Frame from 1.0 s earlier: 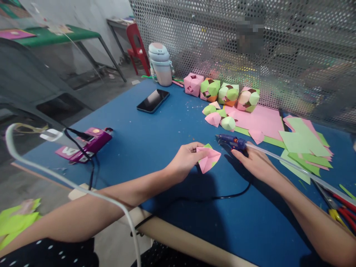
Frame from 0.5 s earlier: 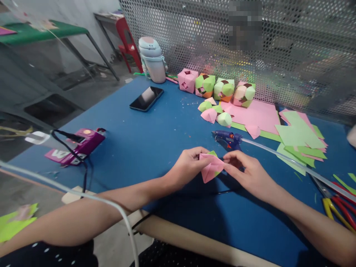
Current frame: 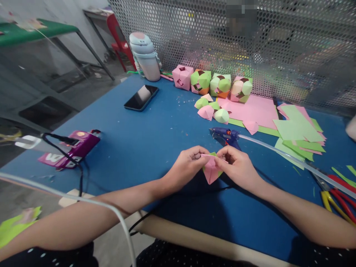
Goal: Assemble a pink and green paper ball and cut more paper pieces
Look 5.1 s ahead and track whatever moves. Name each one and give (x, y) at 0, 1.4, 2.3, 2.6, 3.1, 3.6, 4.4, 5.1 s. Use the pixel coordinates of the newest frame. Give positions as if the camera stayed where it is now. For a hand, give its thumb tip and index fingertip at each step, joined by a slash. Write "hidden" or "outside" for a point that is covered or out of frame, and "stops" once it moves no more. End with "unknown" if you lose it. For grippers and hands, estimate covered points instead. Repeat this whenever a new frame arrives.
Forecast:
blue hot glue gun: (226, 136) (226, 136) (226, 136) (226, 136) (226, 136) (226, 136) (188, 117) (171, 103)
green and pink folded paper module: (211, 168) (212, 170) (211, 161) (212, 159) (250, 170) (257, 138) stops
left hand: (212, 158)/(212, 159) (212, 163)/(209, 165) (214, 156)/(208, 159) (214, 157)/(211, 155) (212, 165)/(213, 165) (203, 164)/(205, 167) (164, 180)/(162, 185) (130, 177)/(131, 182)
right hand: (215, 159)/(217, 161) (215, 162)/(212, 166) (219, 156)/(219, 162) (217, 155)/(217, 158) (253, 162)/(257, 168) (260, 145)/(256, 140) (186, 126)/(190, 130) (161, 110)/(171, 115)

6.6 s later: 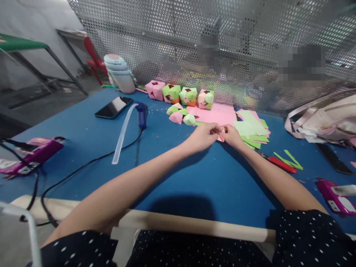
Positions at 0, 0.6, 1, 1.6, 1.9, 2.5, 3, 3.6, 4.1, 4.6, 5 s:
green and pink folded paper module: (220, 136) (199, 131) (197, 134) (199, 137) (204, 140) (197, 144) (197, 146) (199, 144) (199, 147) stops
pink folded paper module: (223, 131) (215, 126) (211, 128) (211, 138) (212, 136) (212, 142) (212, 146) (215, 143) (215, 142) (214, 145) (213, 147)
left hand: (217, 135)/(221, 134) (201, 124)/(195, 129) (198, 127)/(198, 126) (194, 132)/(200, 128) (201, 137)/(208, 132) (200, 144)/(205, 135) (193, 145)/(202, 138) (195, 144)/(202, 136) (193, 146)/(202, 138) (192, 148)/(203, 142) (191, 149)/(203, 143)
right hand: (220, 132)/(220, 129) (216, 122)/(217, 117) (208, 131)/(208, 122) (212, 136)/(212, 131) (214, 132)/(213, 129) (213, 144)/(211, 133) (215, 151)/(214, 137) (218, 146)/(217, 135) (219, 147)/(217, 135) (217, 147)/(214, 137) (215, 148)/(212, 139)

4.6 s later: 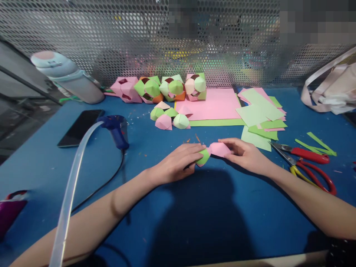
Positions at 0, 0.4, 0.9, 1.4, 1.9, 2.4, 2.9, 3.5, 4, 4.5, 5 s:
green and pink folded paper module: (203, 156) (203, 157) (198, 154) (197, 154) (200, 157) (199, 152) stops
pink folded paper module: (220, 149) (219, 152) (215, 150) (214, 151) (213, 152) (212, 151) (211, 150) (208, 151) stops
ring of pink and green paper modules: (163, 116) (163, 116) (163, 116) (163, 116) (163, 116) (163, 116) (163, 116) (166, 115) (169, 118) (174, 126) (173, 125)
pale green and pink paper module pair: (182, 119) (182, 119) (182, 119) (182, 119) (182, 119) (182, 119) (182, 119) (180, 119) (184, 118) (195, 120) (209, 122)
left hand: (193, 163)/(205, 156) (192, 165)/(206, 156) (201, 163)/(201, 142) (198, 161)/(204, 147) (201, 164)/(207, 147) (202, 163)/(203, 143) (198, 153)/(197, 137) (159, 106)/(161, 101) (164, 104)/(171, 109) (164, 117)/(171, 114) (166, 130)/(174, 117)
right hand: (225, 155)/(218, 142) (223, 158)/(216, 144) (221, 157)/(216, 141) (222, 162)/(215, 142) (220, 162)/(214, 143) (218, 161)/(214, 139) (218, 159)/(216, 138) (183, 131)/(178, 110) (185, 128)/(183, 109) (191, 131)/(191, 112) (176, 135)/(173, 119)

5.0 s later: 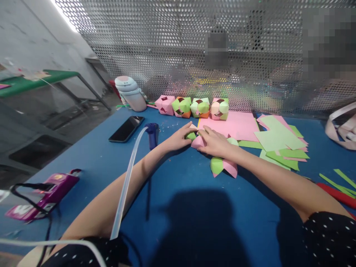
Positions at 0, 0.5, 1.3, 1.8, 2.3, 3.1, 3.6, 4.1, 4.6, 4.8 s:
ring of pink and green paper modules: (196, 138) (210, 137) (225, 162) (225, 161) (225, 161) (227, 162) (229, 162) (226, 162) (224, 164) (224, 167)
left hand: (190, 142)/(198, 131) (200, 143)/(203, 131) (212, 173)/(220, 156) (214, 173)/(223, 155) (214, 174)/(224, 155) (220, 176)/(224, 158) (222, 176)/(224, 158) (219, 170)/(220, 146) (221, 176)/(218, 148) (225, 185)/(218, 149)
right hand: (199, 148)/(198, 133) (216, 149)/(218, 126) (237, 183)/(239, 154) (235, 184)/(237, 152) (238, 181)/(236, 151) (232, 179)/(236, 151) (234, 175)/(236, 149) (231, 175)/(236, 148) (227, 185)/(236, 153) (228, 190)/(239, 155)

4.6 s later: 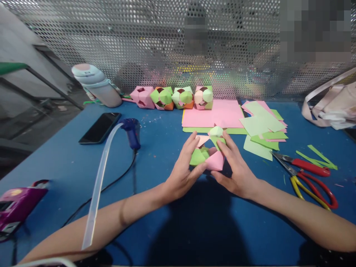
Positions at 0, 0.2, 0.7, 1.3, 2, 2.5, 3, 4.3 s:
green and pink folded paper module: (205, 154) (205, 154) (205, 154) (205, 154) (205, 154) (205, 154) (205, 157) (239, 161)
pink folded paper module: (214, 152) (214, 152) (214, 152) (214, 152) (214, 152) (214, 152) hidden (251, 179)
ring of pink and green paper modules: (208, 153) (208, 156) (206, 161) (206, 162) (204, 144) (190, 133) stops
pale green and pink paper module pair: (216, 130) (216, 130) (216, 130) (216, 130) (216, 130) (216, 130) (216, 130) (224, 132)
left hand: (206, 165)/(200, 137) (210, 173)/(200, 139) (208, 173)/(205, 146) (209, 173)/(210, 148) (193, 139)/(197, 130) (175, 123)/(188, 129) (176, 128)/(173, 126) (226, 137)/(229, 122)
right hand: (213, 172)/(218, 141) (213, 177)/(220, 142) (212, 182)/(215, 150) (211, 185)/(212, 152) (208, 140)/(206, 144) (200, 111)/(197, 128) (206, 167)/(198, 151) (241, 165)/(233, 153)

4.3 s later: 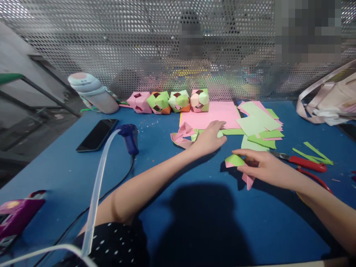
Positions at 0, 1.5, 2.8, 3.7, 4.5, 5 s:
green and pink folded paper module: (235, 161) (230, 154) (232, 152) (231, 154) stops
pink folded paper module: (248, 178) (235, 168) (234, 169) (231, 172) (228, 173) (228, 171)
pale green and pink paper module pair: (221, 133) (204, 162) (210, 161) (213, 162) (215, 167) (211, 164)
left hand: (223, 137)/(225, 123) (202, 177)/(208, 157) (205, 182)/(210, 156) (209, 183)/(211, 153) (212, 192)/(214, 157) (209, 178)/(214, 154)
right hand: (238, 165)/(231, 154) (236, 177)/(230, 154) (234, 179)/(233, 153) (231, 183)/(231, 154) (230, 184)/(232, 156) (233, 181)/(228, 155)

